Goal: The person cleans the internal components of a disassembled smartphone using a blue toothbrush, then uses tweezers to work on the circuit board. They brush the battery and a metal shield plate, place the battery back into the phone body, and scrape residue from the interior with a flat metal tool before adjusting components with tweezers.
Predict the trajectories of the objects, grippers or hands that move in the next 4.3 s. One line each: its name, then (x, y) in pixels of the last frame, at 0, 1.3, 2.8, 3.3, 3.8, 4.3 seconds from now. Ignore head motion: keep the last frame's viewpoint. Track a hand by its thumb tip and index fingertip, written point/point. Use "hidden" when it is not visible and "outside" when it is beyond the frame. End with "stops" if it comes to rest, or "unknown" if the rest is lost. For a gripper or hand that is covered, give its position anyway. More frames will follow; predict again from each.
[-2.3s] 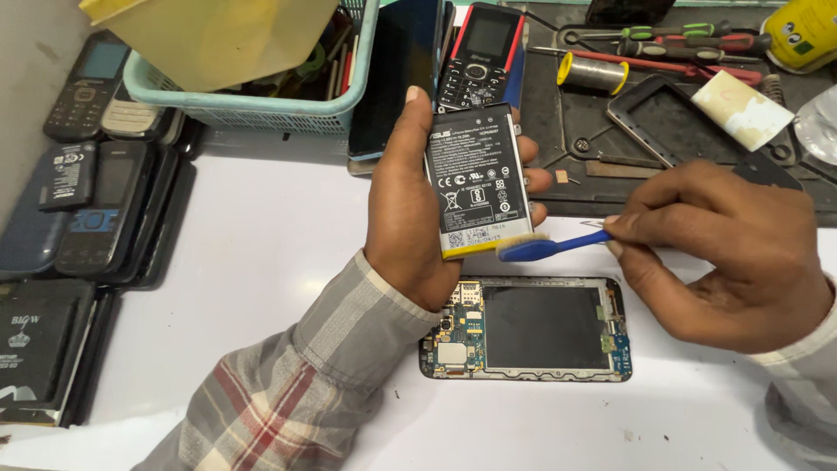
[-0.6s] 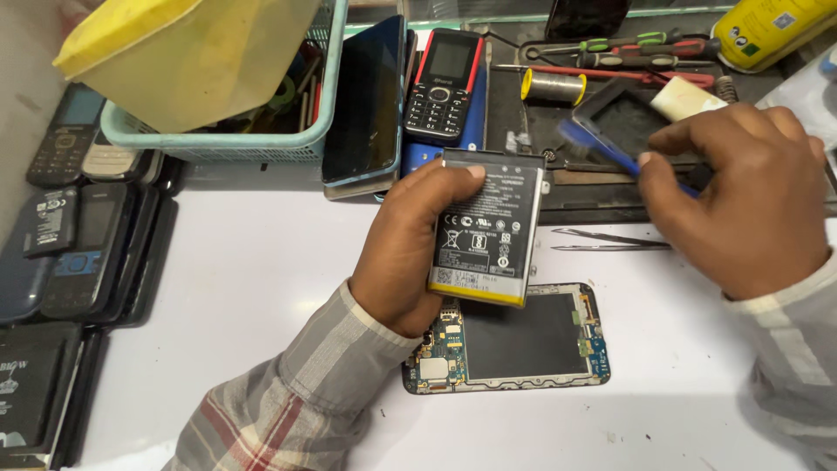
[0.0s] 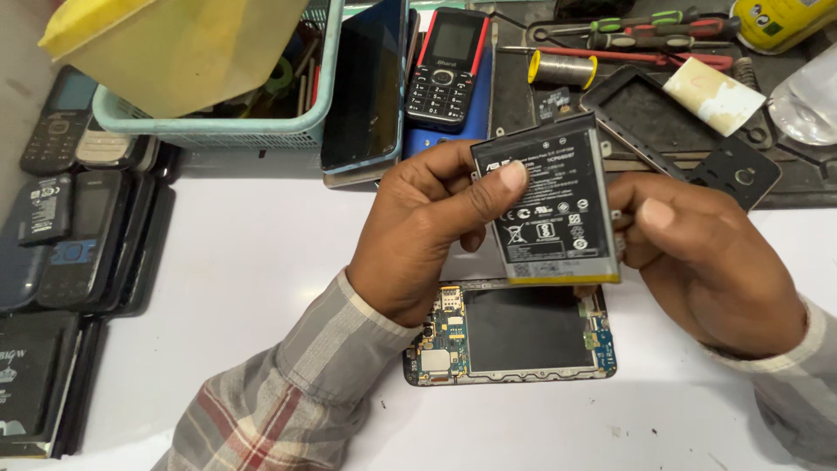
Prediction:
ASUS phone battery with metal backing plate: (549, 203) (586, 234) (553, 250) (546, 237) (551, 255) (576, 314)
left hand: (512, 172)/(523, 168) (535, 204)/(558, 171) (483, 185)/(536, 143) (524, 203)/(529, 177) (546, 184)/(535, 186) (466, 297)/(467, 225)
right hand: (655, 209)/(574, 213) (672, 290)/(563, 227) (601, 316)/(603, 207) (593, 299)/(588, 196) (594, 309)/(592, 211) (624, 375)/(626, 278)

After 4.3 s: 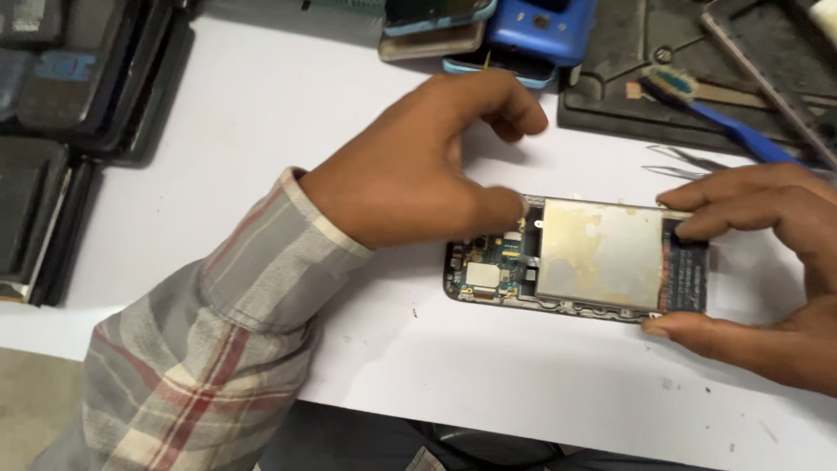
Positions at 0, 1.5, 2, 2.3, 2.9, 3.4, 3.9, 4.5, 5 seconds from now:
ASUS phone battery with metal backing plate: (620, 256) (607, 273) (606, 273) (606, 269) (607, 268) (606, 263) (593, 265) (602, 259) (602, 259)
curved metal tweezers: (706, 165) (706, 165) (706, 165) (706, 165) (706, 165) (706, 165) (706, 165) (758, 173) (808, 172)
left hand: (521, 204)/(538, 123) (513, 286)/(551, 180) (513, 288)/(551, 177) (523, 287)/(550, 176) (519, 286)/(551, 176) (538, 269)/(567, 165) (529, 285)/(573, 171) (501, 278)/(562, 179) (505, 269)/(563, 182)
right hand: (658, 326)/(692, 222) (655, 346)/(693, 249) (655, 350)/(690, 248) (656, 346)/(689, 239) (655, 355)/(664, 239) (650, 327)/(620, 265) (618, 323)/(579, 282) (779, 185)/(794, 159) (766, 176)/(770, 162)

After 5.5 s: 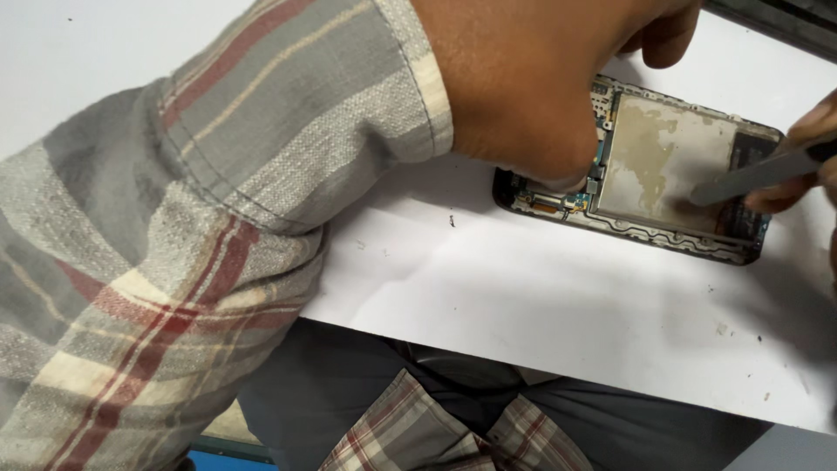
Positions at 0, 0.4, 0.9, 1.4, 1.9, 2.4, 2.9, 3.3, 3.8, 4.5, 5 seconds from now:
ASUS phone battery with metal backing plate: (683, 170) (683, 170) (683, 170) (683, 170) (683, 170) (683, 170) (683, 170) (683, 170) (678, 146) (680, 145) (681, 152)
curved metal tweezers: (785, 165) (748, 164) (726, 174) (724, 166) (721, 176) (723, 191) (819, 151) (754, 148) (739, 149) (742, 156) (742, 159)
left hand: (564, 148)/(635, 56) (571, 157)/(642, 50) (587, 165)/(641, 48) (588, 159)/(652, 42) (580, 142)/(646, 37) (585, 166)/(651, 46) (553, 166)/(631, 55) (544, 175)/(621, 55) (546, 185)/(620, 53) (535, 185)/(614, 54) (541, 187)/(624, 56)
right hand: (755, 108)/(743, 100) (762, 171)/(740, 143) (701, 197)/(692, 159) (709, 200)/(730, 146) (698, 205)/(701, 191) (684, 195)/(689, 214) outside/(793, 147) (668, 209)/(687, 143) (613, 235)/(666, 120) (615, 230)/(678, 120) (621, 236)/(681, 125)

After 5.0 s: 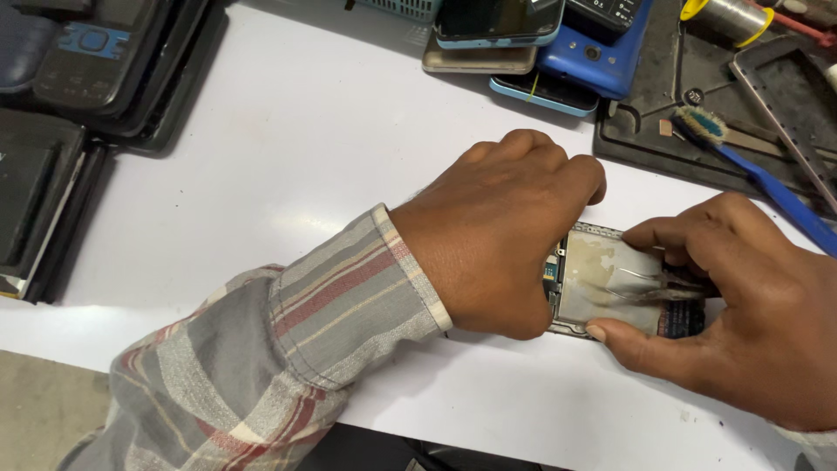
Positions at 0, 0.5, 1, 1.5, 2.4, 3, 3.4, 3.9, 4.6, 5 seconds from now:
ASUS phone battery with metal backing plate: (628, 285) (631, 285) (633, 288) (628, 293) (625, 297) (599, 293) stops
curved metal tweezers: (676, 288) (680, 284) (689, 286) (684, 292) (691, 304) (663, 309) (653, 276) (612, 272) (620, 272) (633, 269)
left hand: (526, 305)/(577, 202) (527, 303)/(580, 201) (527, 305)/(582, 204) (524, 308)/(581, 208) (530, 296)/(570, 208) (524, 293)/(555, 195) (488, 283)/(430, 212) (476, 306)/(410, 205) (484, 308)/(421, 211) (497, 301)/(428, 202)
right hand: (604, 337)/(637, 241) (604, 338)/(643, 243) (611, 329)/(641, 246) (622, 350)/(623, 249) (614, 332)/(625, 246) (590, 317)/(603, 246) (592, 261)/(603, 229) (567, 275)/(579, 234) (570, 276)/(587, 236) (577, 268)/(593, 232)

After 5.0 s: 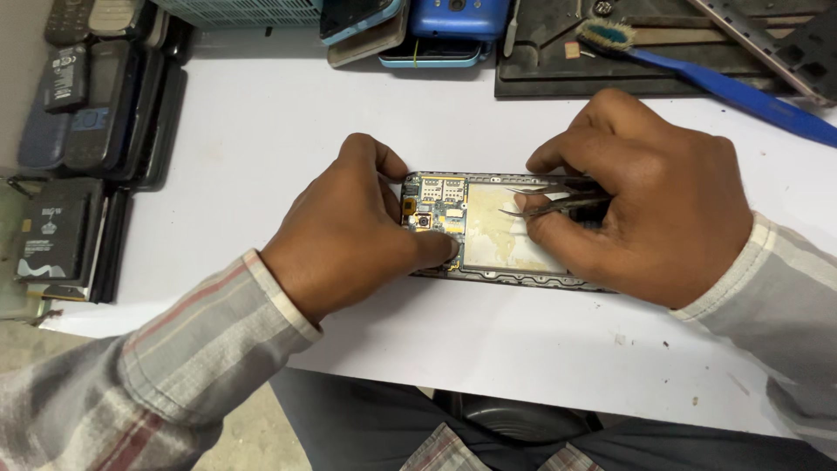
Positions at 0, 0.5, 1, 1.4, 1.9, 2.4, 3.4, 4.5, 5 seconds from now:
curved metal tweezers: (575, 198) (649, 132) (657, 105) (669, 116) (647, 132) stops
opened smartphone body with circuit board: (510, 230) (510, 230) (510, 230) (510, 230) (546, 223) (540, 220) (521, 244) (548, 215) (547, 216)
left hand: (459, 253)/(392, 177) (437, 239)/(392, 174) (447, 233)/(392, 156) (496, 241)/(489, 144) (558, 277)/(565, 178) (560, 270)/(558, 164) (513, 313)/(503, 269) (447, 269)/(438, 140) (463, 278)/(447, 135)
right hand: (536, 209)/(548, 170) (620, 135)/(643, 87) (635, 138)/(636, 95) (630, 167)/(630, 98) (591, 278)/(581, 162) (585, 275)/(580, 166) (595, 320)/(593, 254) (606, 283)/(629, 179) (749, 154)/(782, 122)

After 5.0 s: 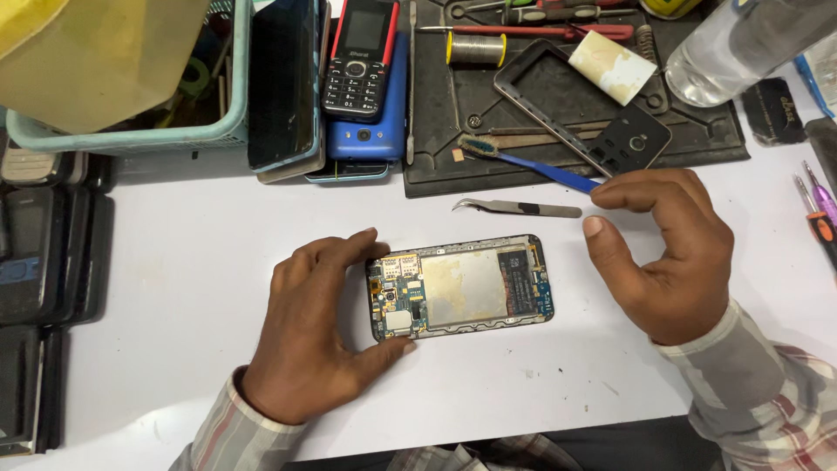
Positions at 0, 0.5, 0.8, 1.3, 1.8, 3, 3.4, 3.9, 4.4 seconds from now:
left hand: (402, 347)/(368, 232) (400, 349)/(364, 234) (400, 349)/(364, 231) (393, 350)/(363, 232) (365, 333)/(378, 279) (390, 326)/(405, 275) (387, 336)/(407, 290) (390, 351)/(411, 316) (384, 350)/(410, 306)
right hand: (588, 224)/(602, 202) (601, 215)/(600, 208) (609, 236)/(597, 202) (602, 249)/(593, 207) (602, 254)/(593, 211) (600, 252)/(590, 213) (599, 251)/(585, 214) (599, 251)/(578, 216) (599, 253)/(579, 220)

